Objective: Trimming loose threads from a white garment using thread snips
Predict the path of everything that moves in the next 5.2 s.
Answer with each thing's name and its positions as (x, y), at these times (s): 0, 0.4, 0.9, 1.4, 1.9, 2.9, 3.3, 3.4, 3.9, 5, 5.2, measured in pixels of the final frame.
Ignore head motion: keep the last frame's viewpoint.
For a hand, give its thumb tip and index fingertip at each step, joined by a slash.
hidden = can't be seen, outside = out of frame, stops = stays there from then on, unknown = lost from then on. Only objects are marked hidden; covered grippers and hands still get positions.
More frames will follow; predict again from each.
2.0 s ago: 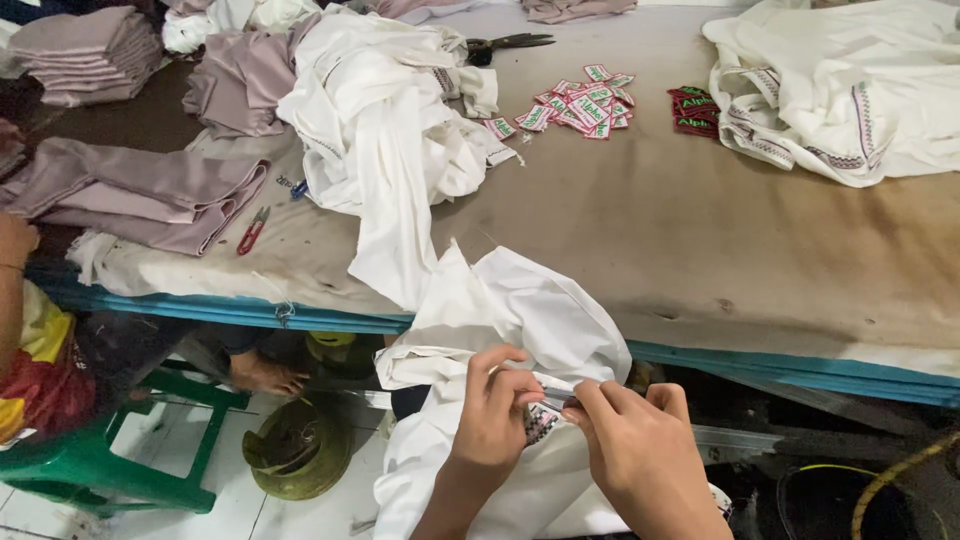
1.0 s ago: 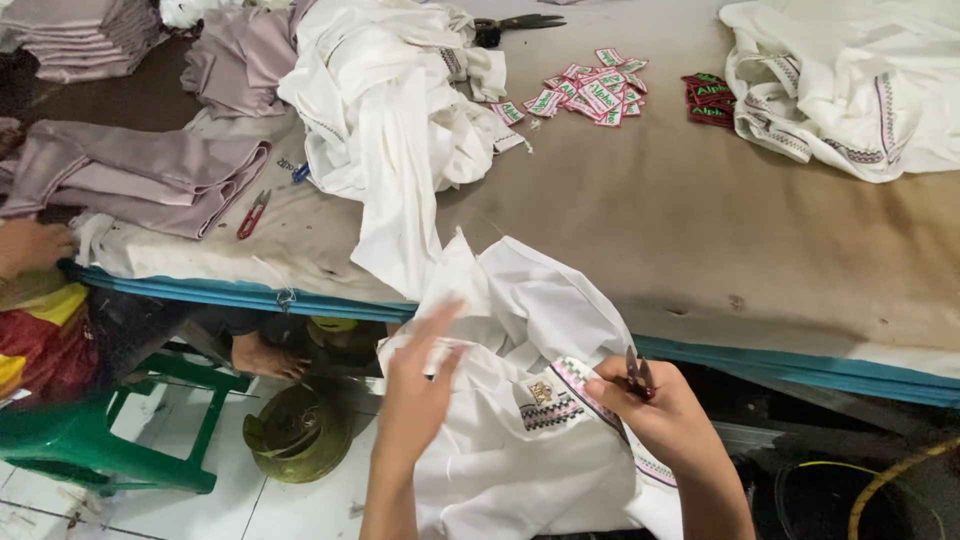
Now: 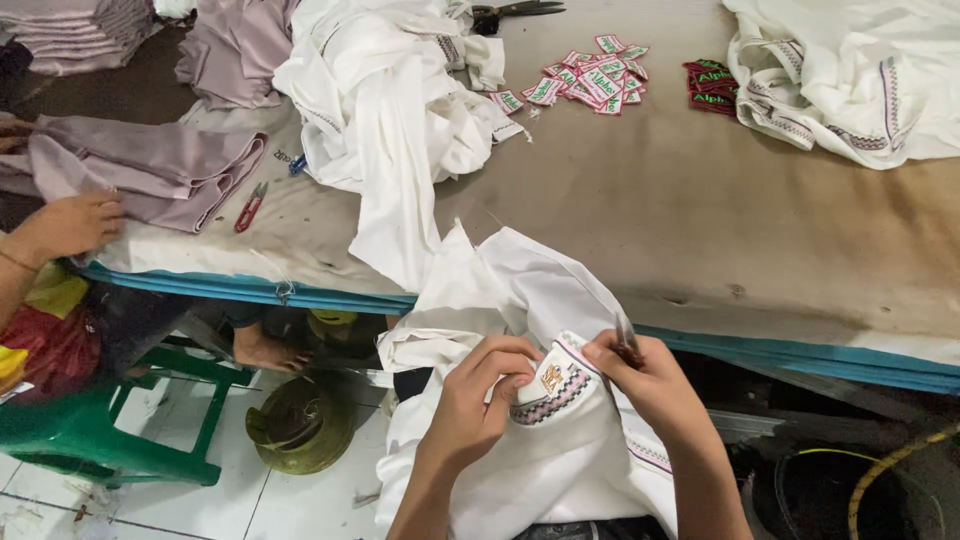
red-handled thread snips: (627, 343) (597, 358) (570, 383) (566, 377) (596, 349) (620, 349) (622, 359) (629, 366) (648, 493) (565, 539) outside
left hand: (520, 369)/(530, 375) (521, 359)/(528, 369) (519, 357)/(531, 357) (516, 355)/(527, 359) (501, 347)/(514, 358) (193, 348)/(191, 344) (378, 347)/(366, 305) (470, 394)/(484, 336) (509, 383)/(507, 386) (530, 413)/(515, 404) (531, 373)/(523, 355)
right hand: (586, 348)/(600, 374) (571, 369)/(585, 359) (563, 394)/(579, 402) (559, 385)/(578, 402) (554, 371)/(593, 368) (579, 380)/(623, 369) (581, 393)/(623, 379) (587, 399)/(625, 384) (621, 516)/(609, 493) outside outside

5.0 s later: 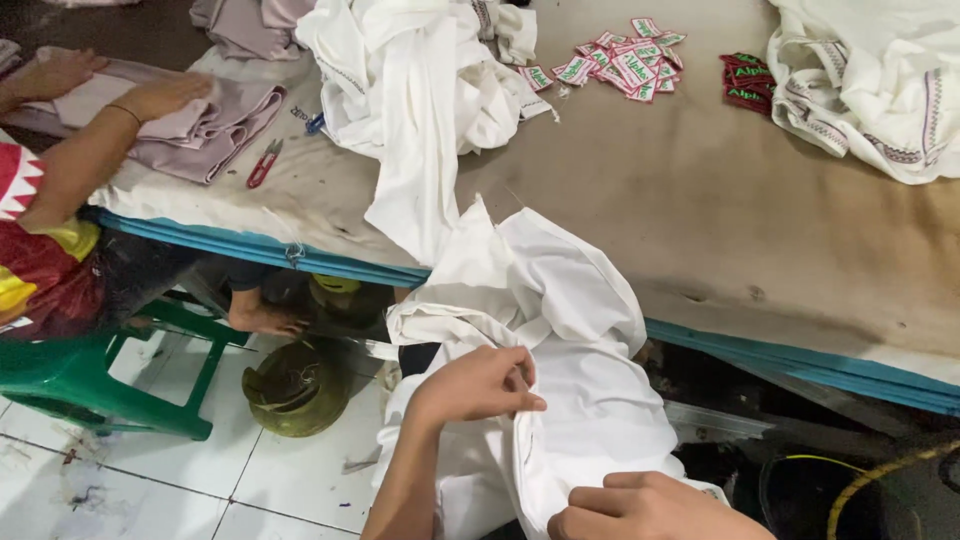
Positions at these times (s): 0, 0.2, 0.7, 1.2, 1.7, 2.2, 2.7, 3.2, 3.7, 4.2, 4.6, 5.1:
white garment with patterned trim: (533, 372) (535, 372) (530, 371) (533, 371) (533, 374) (555, 365) (561, 368) (558, 365) (549, 353) (560, 368) stops
red-handled thread snips: (575, 529) (559, 536) (601, 375) (607, 363) (612, 359) (642, 348) (625, 379) (636, 363) (623, 355) (657, 375) (653, 371) (655, 360)
left hand: (543, 399)/(527, 389) (546, 360)/(540, 340) (530, 334)/(533, 337) (518, 327)/(518, 338) (444, 325)/(446, 359) (570, 382)/(560, 407) (576, 363)/(554, 390) (562, 356)/(548, 388) (621, 433)/(612, 440) (546, 355)/(553, 363) (586, 406)/(586, 369) (590, 390)/(587, 382)
right hand: outside outside (555, 385)/(566, 383) (561, 374)/(577, 381) (566, 365)/(584, 375) (600, 338)/(609, 350) (602, 379)/(632, 406) (602, 357)/(612, 390) (591, 360)/(585, 376) (605, 389)/(618, 401) (606, 384)/(611, 391) (611, 362)/(610, 374)

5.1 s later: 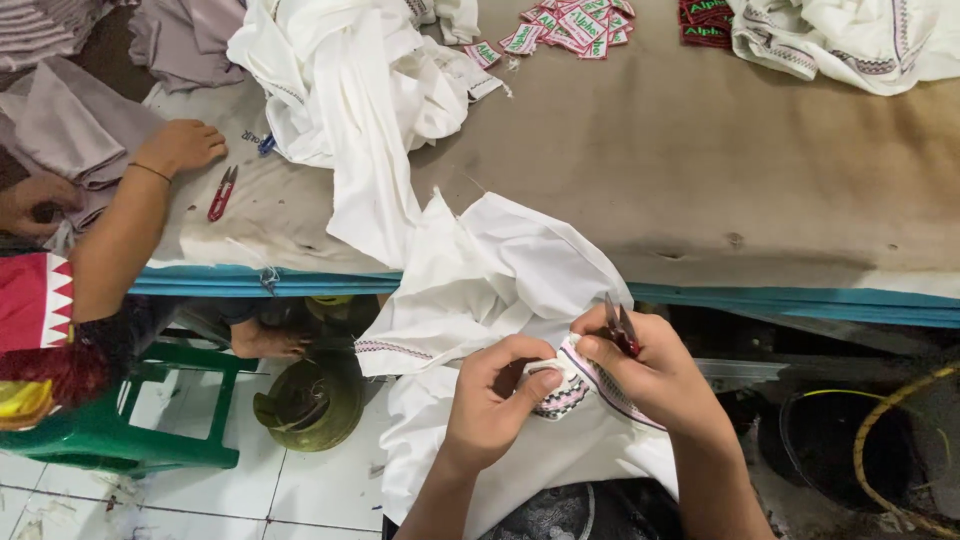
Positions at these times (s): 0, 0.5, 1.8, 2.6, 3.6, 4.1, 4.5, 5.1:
white garment with patterned trim: (522, 353) (517, 333) (517, 340) stops
red-handled thread snips: (622, 330) (620, 361) (584, 363) (572, 353) (571, 343) (592, 350) (639, 344) (649, 332)
left hand: (559, 372)/(556, 363) (550, 369)/(543, 354) (556, 369)/(546, 350) (552, 368)/(544, 345) (553, 364)/(547, 345) (555, 365)/(550, 350) (527, 351)/(548, 352) (531, 368)/(536, 345)
right hand: (578, 340)/(580, 352) (590, 375)/(601, 354) (580, 376)/(593, 376) (574, 365)/(577, 368) (577, 348)/(590, 357) (591, 341)/(599, 347) (583, 357)/(583, 355) (596, 348)/(601, 353)

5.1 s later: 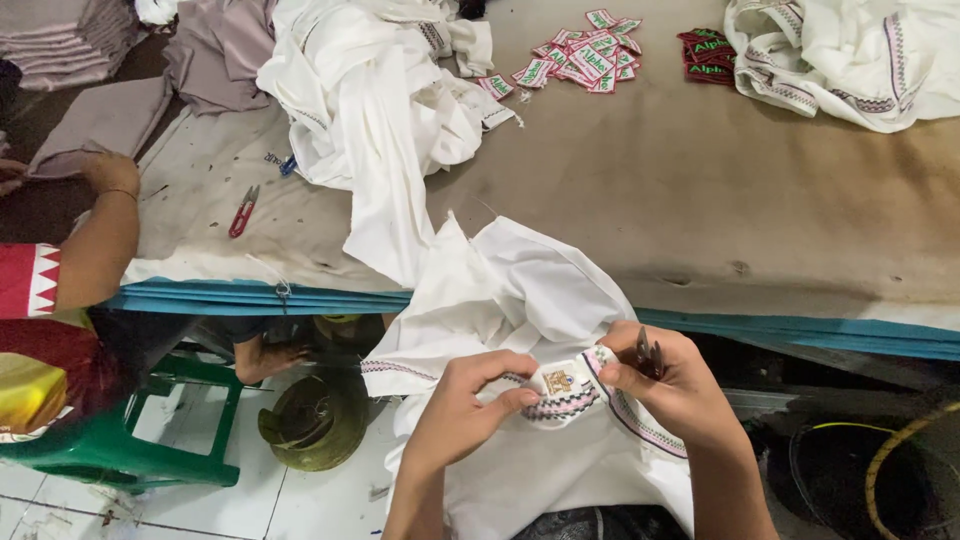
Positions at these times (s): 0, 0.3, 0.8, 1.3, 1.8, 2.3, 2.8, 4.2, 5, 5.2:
red-handled thread snips: (650, 354) (628, 354) (583, 362) (578, 366) (574, 372) (584, 383) (584, 383) (573, 376) (568, 379) (590, 392)
left hand: (535, 386)/(540, 365) (541, 376)/(538, 376) (537, 376)/(542, 373) (533, 370)/(539, 368) stops
right hand: (598, 368)/(603, 374) (578, 363)/(605, 344) (570, 387)/(577, 370) (576, 375)/(579, 374) (567, 384)/(588, 381) (565, 396)/(581, 386) (576, 393)/(589, 391) (568, 384)/(584, 371) (561, 388)/(575, 372) (571, 409)/(576, 382)

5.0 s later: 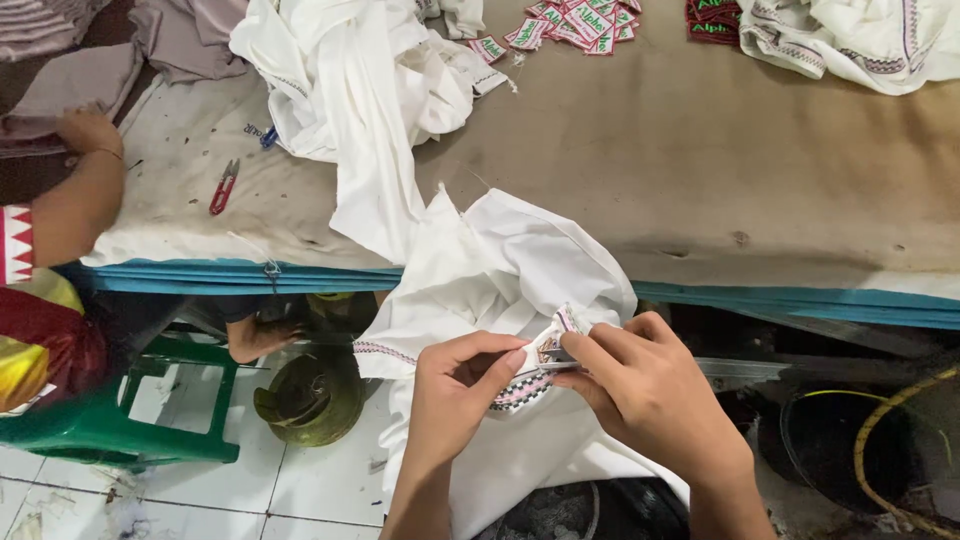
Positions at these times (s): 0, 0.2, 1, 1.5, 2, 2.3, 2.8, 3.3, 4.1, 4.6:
white garment with patterned trim: (518, 345) (516, 343) (512, 343) (513, 343) (519, 345) (516, 347) (518, 348) (513, 348) (517, 350) (500, 363)
red-handled thread snips: (561, 360) (584, 373) (566, 354) (562, 341) (561, 341) (559, 343) (556, 338) (553, 349) (610, 346) (601, 378)
left hand: (522, 354)/(532, 351) (520, 348)/(529, 348) (519, 346)/(527, 345) (516, 342)/(527, 342) (516, 340)/(526, 338) (515, 337)/(526, 334) (517, 339)/(527, 334) (519, 339)/(527, 331) (492, 334)/(502, 331) (297, 332)/(304, 328)
right hand: (554, 369)/(569, 353) (564, 391)/(569, 362) (558, 358)/(572, 364) (559, 354)/(566, 331) (557, 353)/(571, 340) (554, 351)/(565, 332) (552, 349)/(562, 333) (552, 359)/(568, 356) (565, 366)/(581, 336) (577, 409)/(615, 394)

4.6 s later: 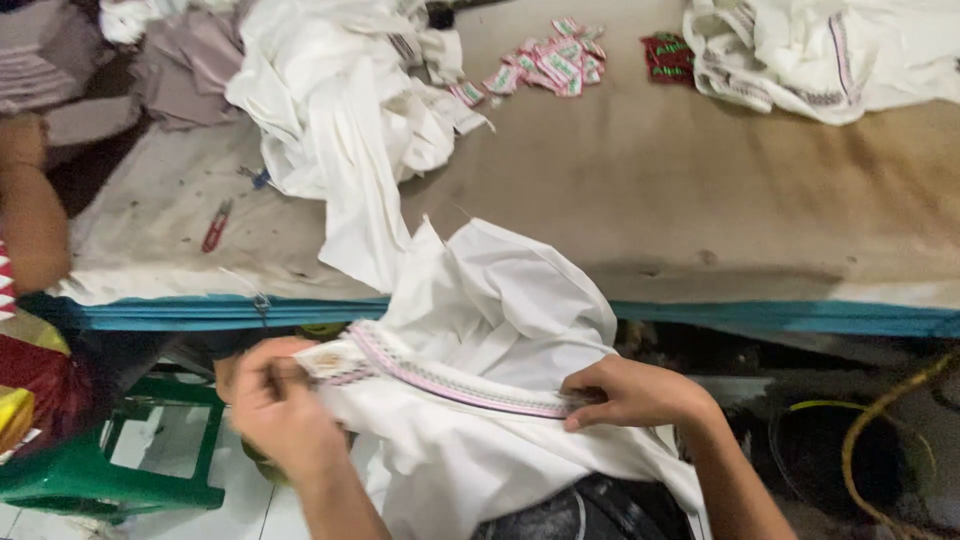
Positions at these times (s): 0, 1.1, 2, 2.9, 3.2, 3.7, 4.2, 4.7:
red-handled thread snips: (585, 395) (783, 388) (844, 325) (605, 355) (561, 372) (575, 358) (544, 369) (531, 364)
left hand: (293, 358)/(299, 353) (312, 377)/(311, 346) (516, 366)/(530, 373) (513, 352)/(522, 359) (519, 351)/(524, 357) (525, 348)/(525, 355) (511, 340)/(507, 346) (467, 335)/(485, 344)
right hand: (564, 427)/(599, 410) (741, 385)/(740, 388) (799, 301)/(792, 306) (587, 367)/(599, 357) (551, 384)/(567, 384) (541, 380)/(537, 346) (541, 383)/(545, 366) (554, 382)/(550, 374)

